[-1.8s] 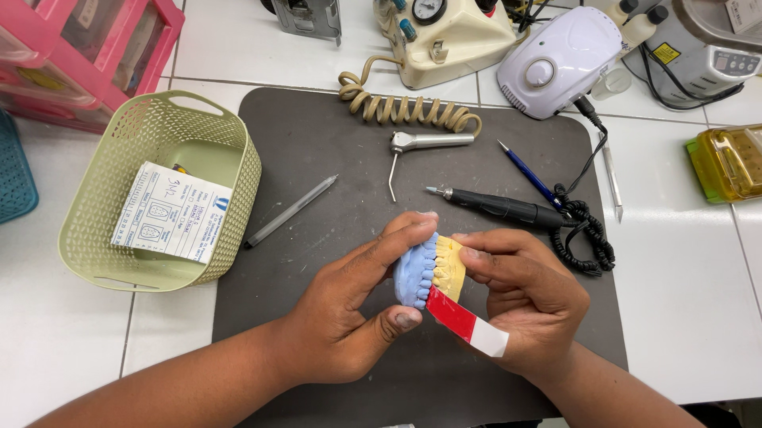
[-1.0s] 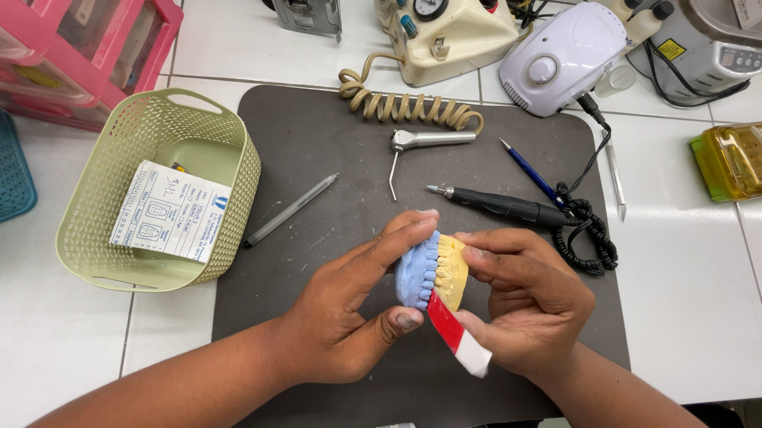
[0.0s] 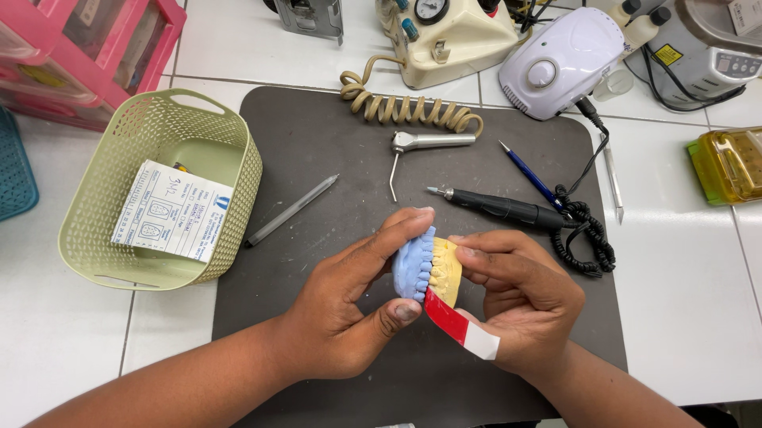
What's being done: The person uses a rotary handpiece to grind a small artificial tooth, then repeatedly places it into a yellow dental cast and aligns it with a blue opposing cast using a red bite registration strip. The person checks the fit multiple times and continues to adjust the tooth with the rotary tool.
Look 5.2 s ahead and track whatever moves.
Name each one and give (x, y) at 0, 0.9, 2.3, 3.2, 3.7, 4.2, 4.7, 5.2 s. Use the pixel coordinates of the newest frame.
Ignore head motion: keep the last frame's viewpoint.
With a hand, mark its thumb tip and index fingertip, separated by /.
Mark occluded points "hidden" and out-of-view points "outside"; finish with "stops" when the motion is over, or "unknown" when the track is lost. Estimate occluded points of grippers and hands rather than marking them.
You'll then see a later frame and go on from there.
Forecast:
blue dental cast: (413, 265) (376, 231) (376, 223) stops
yellow dental cast: (445, 271) (472, 210) (405, 282) (446, 229) stops
red bite registration strip: (460, 325) (414, 259) (423, 270) stops
small artificial tooth: hidden hidden (413, 252) (401, 243) (417, 258) (426, 253) (419, 248) (395, 231)
left hand: (418, 313)/(424, 220) (362, 215)/(382, 189) (407, 271)/(404, 252) (398, 254)/(401, 232) (404, 272)/(416, 253) (412, 266)/(415, 251) (409, 254)/(410, 253) (383, 234)/(391, 233)
right hand: (438, 313)/(462, 252) (520, 203)/(470, 182) (429, 245)/(405, 245) (458, 208)/(455, 192) (425, 250)/(420, 260) (439, 249)/(437, 259) (433, 245)/(429, 250) (474, 215)/(477, 190)

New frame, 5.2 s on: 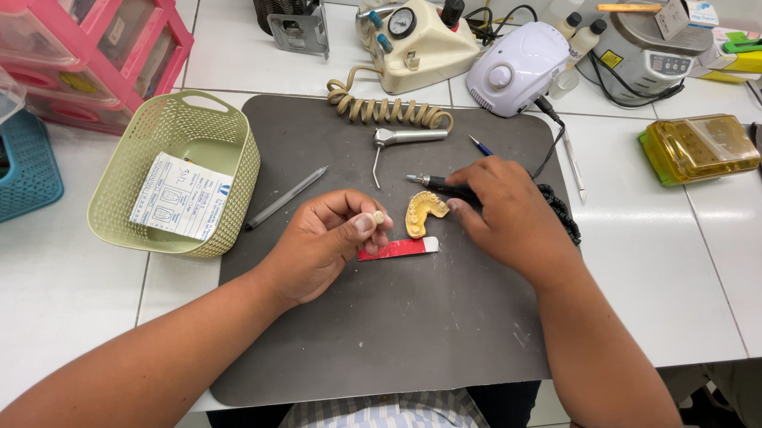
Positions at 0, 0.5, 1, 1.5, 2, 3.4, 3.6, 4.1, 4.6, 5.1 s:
small artificial tooth: (379, 218) (374, 218) (381, 233) (393, 260) (394, 266) (390, 260) stops
black rotary handpiece: (462, 190) (488, 159) (436, 192) (431, 230) (425, 232) stops
left hand: (367, 220)/(376, 221) (364, 219)/(369, 226) (372, 234)/(380, 239) (382, 260)/(387, 270) (383, 268)/(386, 274) (380, 261)/(385, 267) stops
right hand: (451, 206)/(452, 184) (485, 168)/(476, 162) (404, 219)/(432, 199) (385, 268)/(450, 240) (381, 266)/(450, 246) stops

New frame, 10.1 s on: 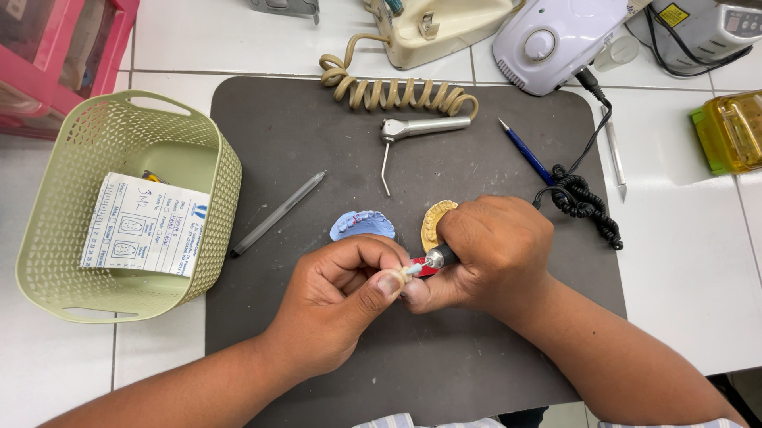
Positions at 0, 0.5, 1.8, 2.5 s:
black rotary handpiece: (445, 254) (447, 258) (462, 263) (450, 266)
left hand: (392, 277)/(399, 282) (388, 272)/(394, 274) (393, 300)/(390, 282) (398, 304)/(395, 294)
right hand: (385, 286)/(461, 250) (390, 282)/(457, 252) (409, 299)/(462, 254) (404, 307)/(463, 261)

